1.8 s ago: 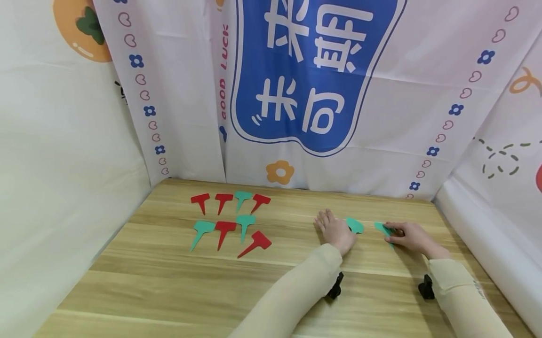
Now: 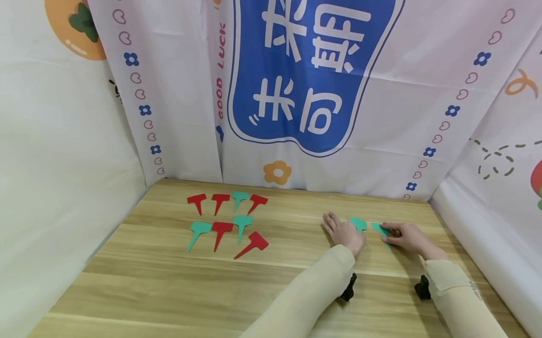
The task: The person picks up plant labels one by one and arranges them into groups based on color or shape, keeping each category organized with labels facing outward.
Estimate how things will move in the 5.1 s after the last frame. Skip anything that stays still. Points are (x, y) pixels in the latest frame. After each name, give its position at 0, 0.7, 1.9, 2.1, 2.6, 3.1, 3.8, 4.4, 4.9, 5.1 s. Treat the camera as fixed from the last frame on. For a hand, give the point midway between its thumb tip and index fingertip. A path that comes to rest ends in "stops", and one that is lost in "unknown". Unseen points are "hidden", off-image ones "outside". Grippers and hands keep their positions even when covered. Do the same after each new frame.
left hand: (348, 233) (348, 231) (347, 235) (344, 232) (339, 221) (333, 218) (313, 218) (285, 222) (257, 224) (244, 224)

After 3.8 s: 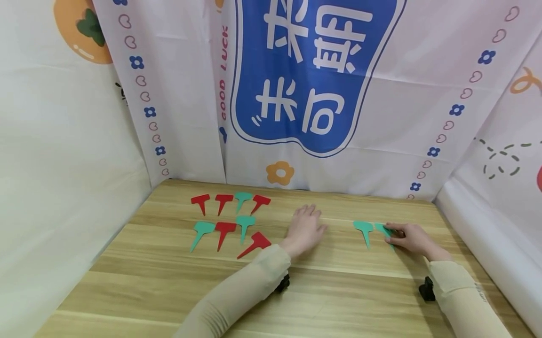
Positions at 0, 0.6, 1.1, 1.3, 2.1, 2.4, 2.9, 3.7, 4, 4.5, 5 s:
left hand: (315, 218) (288, 222) (260, 224) (247, 223) (204, 226) (196, 228) (190, 234) (189, 237) stops

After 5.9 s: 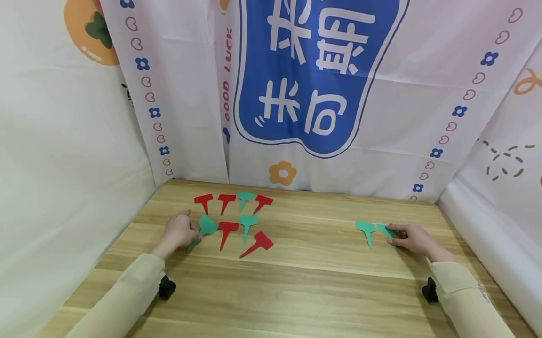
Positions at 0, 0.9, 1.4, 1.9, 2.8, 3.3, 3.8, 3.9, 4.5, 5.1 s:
green T-shaped plant label: (207, 227) (212, 246) (234, 258) (262, 257) (301, 243) (316, 236) (329, 232) (333, 231) (339, 228) (339, 226)
left hand: (191, 238) (196, 254) (216, 266) (245, 264) (286, 252) (301, 244) (315, 241) (319, 241) (326, 237) (324, 233)

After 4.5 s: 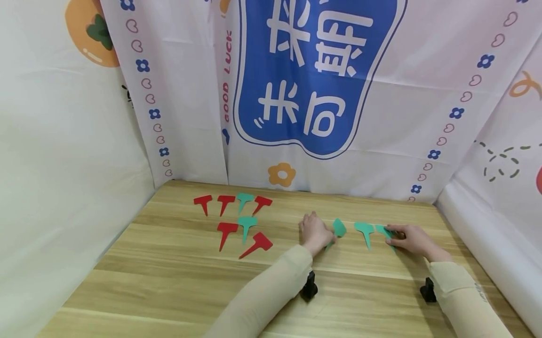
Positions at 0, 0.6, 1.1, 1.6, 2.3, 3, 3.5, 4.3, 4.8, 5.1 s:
left hand: (325, 238) (323, 234) (326, 233) (331, 234) (335, 234) (335, 234) (336, 235) (336, 235) (332, 230) (331, 225)

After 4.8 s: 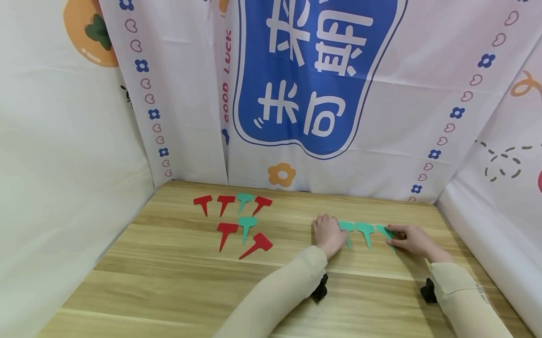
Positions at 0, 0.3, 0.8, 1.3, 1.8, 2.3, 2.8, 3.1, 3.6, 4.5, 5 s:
left hand: (332, 230) (331, 226) (327, 224) (311, 226) (285, 222) (258, 212) (243, 206) (237, 211) (237, 210) (235, 202) (233, 202)

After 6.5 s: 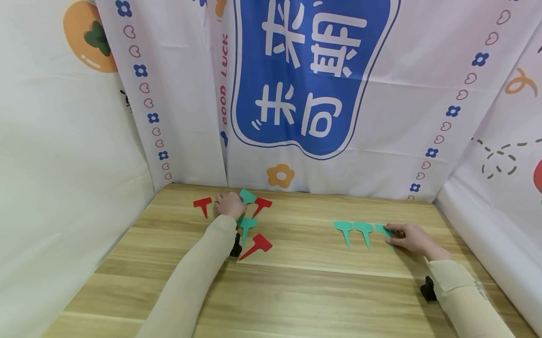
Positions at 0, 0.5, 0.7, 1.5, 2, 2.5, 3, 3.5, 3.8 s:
green T-shaped plant label: (247, 197) (247, 196) (246, 196) (246, 200) (256, 202) (271, 205) (286, 210) (299, 215) (305, 218)
left hand: (234, 205) (235, 205) (234, 205) (235, 212) (242, 217) (256, 219) (273, 225) (288, 229) (294, 230)

